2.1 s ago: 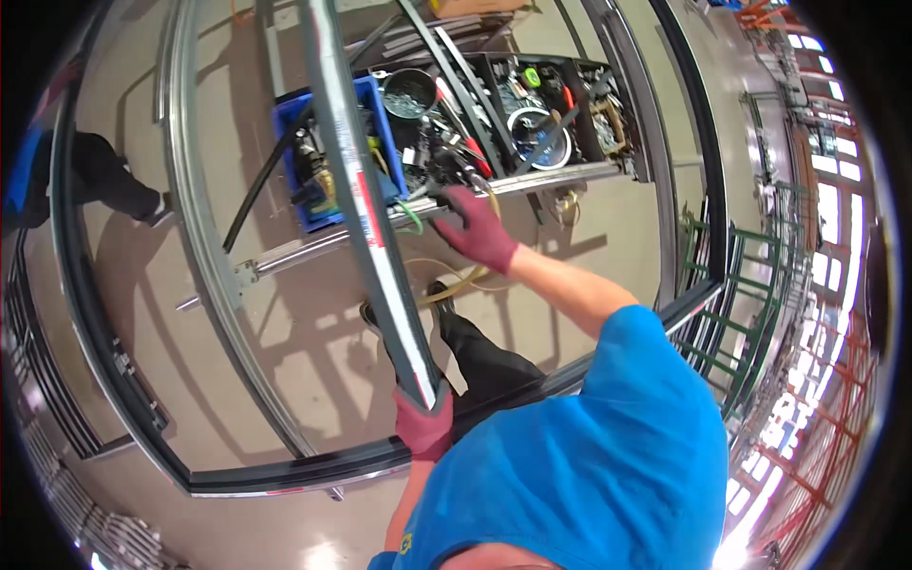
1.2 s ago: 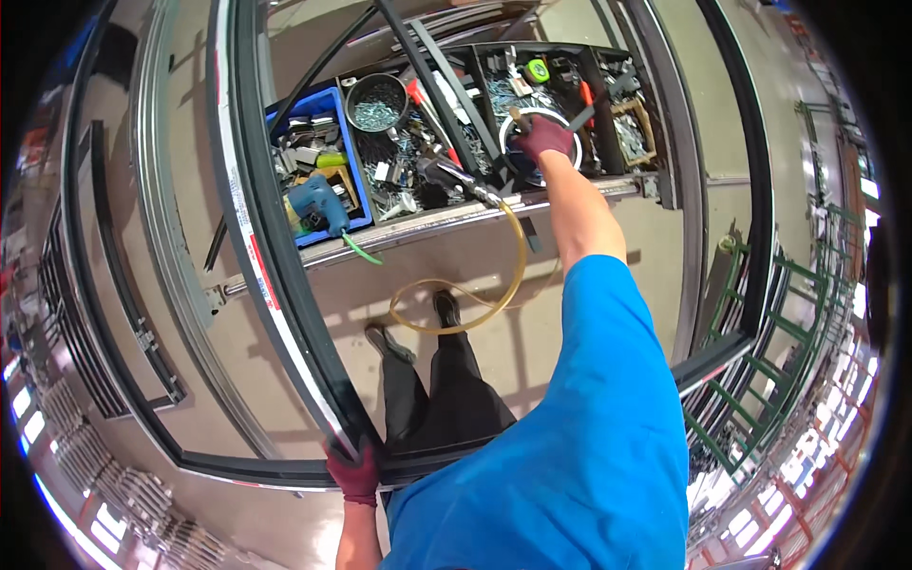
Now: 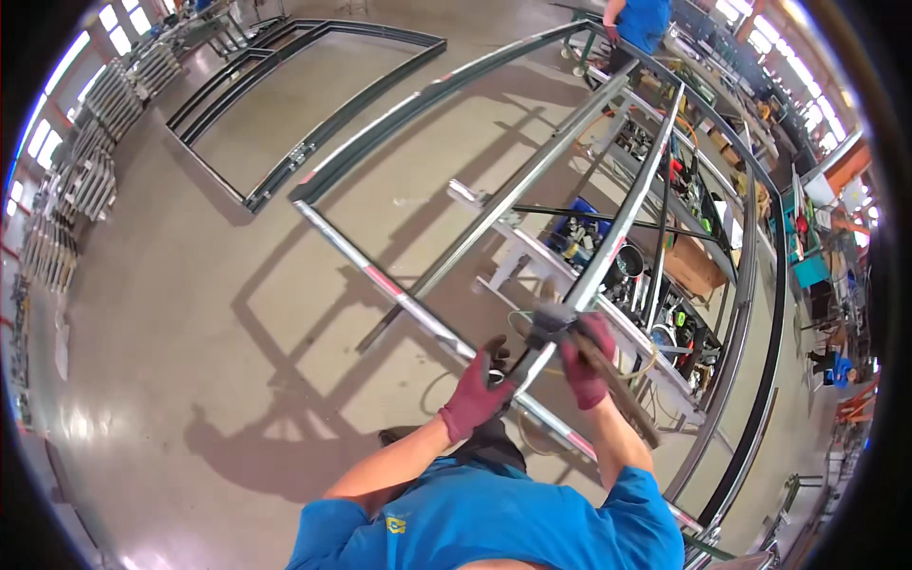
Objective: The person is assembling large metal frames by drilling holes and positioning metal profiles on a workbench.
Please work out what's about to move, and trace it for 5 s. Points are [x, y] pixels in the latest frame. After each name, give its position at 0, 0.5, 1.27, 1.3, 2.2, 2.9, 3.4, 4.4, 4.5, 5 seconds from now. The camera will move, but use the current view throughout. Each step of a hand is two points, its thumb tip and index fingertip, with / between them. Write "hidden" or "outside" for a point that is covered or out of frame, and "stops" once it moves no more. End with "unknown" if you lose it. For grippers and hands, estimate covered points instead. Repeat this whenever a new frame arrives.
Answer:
wooden-handled hammer: [598, 365] [272, 453] [178, 278] [180, 272] [247, 256] [423, 555] outside [733, 566] [743, 556] [777, 496]
small metal connector bracket: [497, 373] [273, 429] [184, 289] [186, 283] [277, 243] [424, 516] outside [722, 555] [733, 543] [774, 485]
left hand: [514, 377]/[502, 341] [258, 408]/[281, 408] [180, 271]/[196, 269] [182, 266]/[198, 263] [271, 235]/[310, 242] [445, 522]/[469, 524] outside [732, 547]/[730, 546] [743, 535]/[738, 538] [781, 474]/[776, 479]
right hand: [559, 343]/[573, 325] [291, 437]/[275, 417] [199, 304]/[190, 279] [200, 298]/[193, 273] [252, 302]/[269, 288] [387, 535]/[397, 528] outside outside [716, 565]/[715, 560] [762, 507]/[759, 498]

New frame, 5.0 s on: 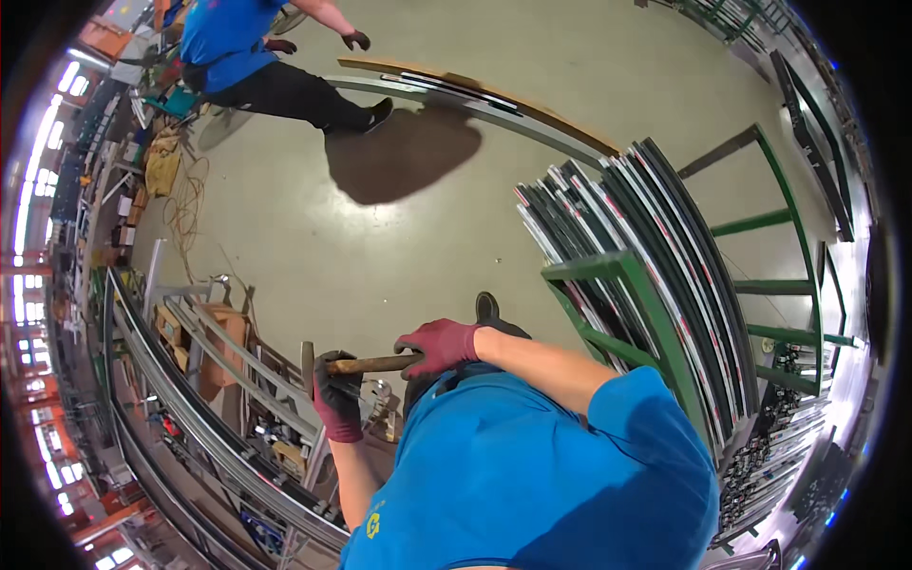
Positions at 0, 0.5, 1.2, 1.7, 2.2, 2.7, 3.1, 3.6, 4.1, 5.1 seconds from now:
wooden-handled hammer: [365, 365] [355, 213] [352, 131] [357, 117] [355, 213] [401, 367] [455, 457] [547, 525] outside outside
small metal connector bracket: [342, 382] [318, 228] [312, 138] [317, 130] [339, 254] [429, 400] [489, 471] [547, 522] outside outside
left hand: [316, 360]/[336, 355] [296, 206]/[303, 200] [290, 128]/[307, 126] [289, 127]/[306, 123] [302, 263]/[313, 247] [399, 426]/[396, 433] [486, 494]/[481, 494] [556, 537]/[555, 534] outside outside
right hand: [408, 374]/[401, 348] [424, 199]/[429, 192] [423, 119]/[430, 124] [446, 113]/[453, 116] [442, 142]/[446, 138] [357, 265]/[355, 270] [430, 449]/[436, 467] [545, 515]/[542, 515] outside outside

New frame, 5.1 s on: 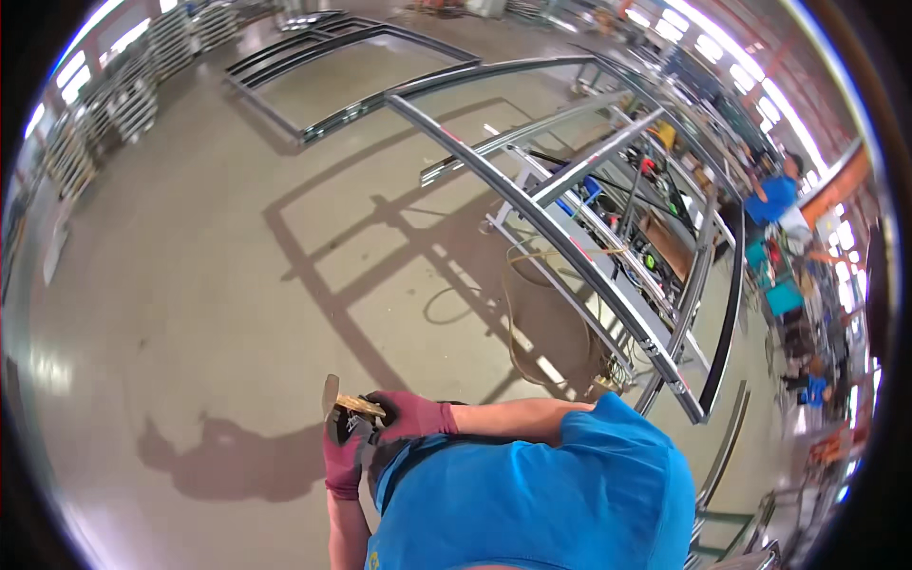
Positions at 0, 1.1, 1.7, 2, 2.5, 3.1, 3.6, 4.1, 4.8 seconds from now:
wooden-handled hammer: [359, 406] [349, 93] [392, 54] [419, 42] [464, 38] [521, 53] [529, 67] [530, 66] [553, 74]
small metal connector bracket: [359, 426] [263, 138] [346, 56] [368, 42] [447, 24] [519, 31] [565, 59] [557, 76] [554, 71]
left hand: [363, 423]/[353, 405] [257, 132]/[260, 138] [343, 51]/[345, 56] [368, 36]/[370, 43] [446, 22]/[450, 26] [518, 28]/[521, 34] [559, 56]/[565, 61] [556, 72]/[558, 79] [550, 63]/[554, 75]
right hand: [380, 441]/[363, 406] [344, 89]/[347, 94] [386, 52]/[387, 56] [414, 39]/[415, 44] [460, 36]/[458, 40] [524, 52]/[520, 54] [533, 67]/[528, 68] [532, 67]/[528, 66] [552, 71]/[548, 72]

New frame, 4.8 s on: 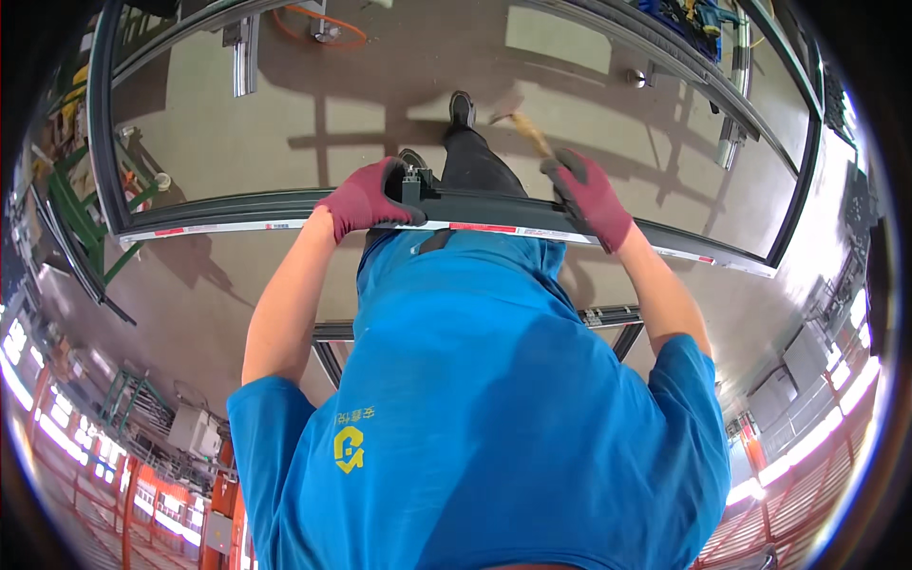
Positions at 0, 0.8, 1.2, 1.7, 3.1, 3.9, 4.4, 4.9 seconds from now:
wooden-handled hammer: [546, 152] [474, 121] [497, 108] [454, 159] [470, 124] [505, 143] [582, 108] [705, 137]
small metal connector bracket: [416, 185] [414, 191] [415, 186] [420, 192] [413, 188] [487, 163] [590, 136] [606, 166]
left hand: [417, 222]/[407, 175] [414, 225]/[407, 178] [412, 222]/[405, 175] [417, 226]/[408, 178] [413, 219]/[404, 175] [510, 183]/[480, 149] [618, 150]/[577, 124] [621, 192]/[603, 154]
right hand: [551, 165]/[547, 175] [495, 147]/[489, 143] [503, 171]/[494, 160] [476, 161]/[476, 156] [490, 141]/[492, 146] [504, 207]/[530, 173] [596, 162]/[609, 131] [697, 140]/[693, 135]

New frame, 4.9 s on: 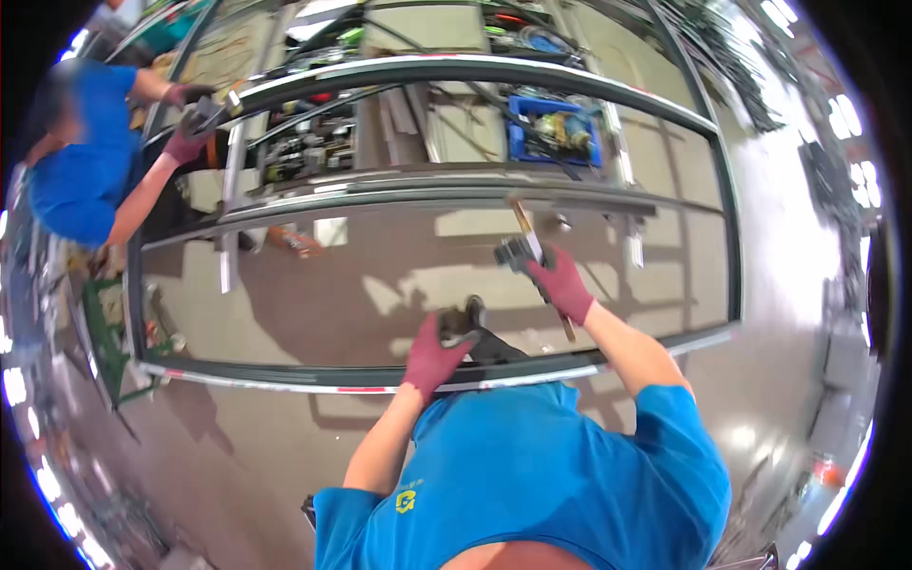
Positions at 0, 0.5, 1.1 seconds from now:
wooden-handled hammer: [537, 256] [597, 183] hidden
small metal connector bracket: [513, 254] [578, 173] hidden
left hand: [472, 340]/[451, 314] [452, 370]/[437, 353] [442, 388]/[429, 372]
right hand: [524, 265]/[530, 261] [584, 170]/[583, 183] [538, 105]/[542, 107]

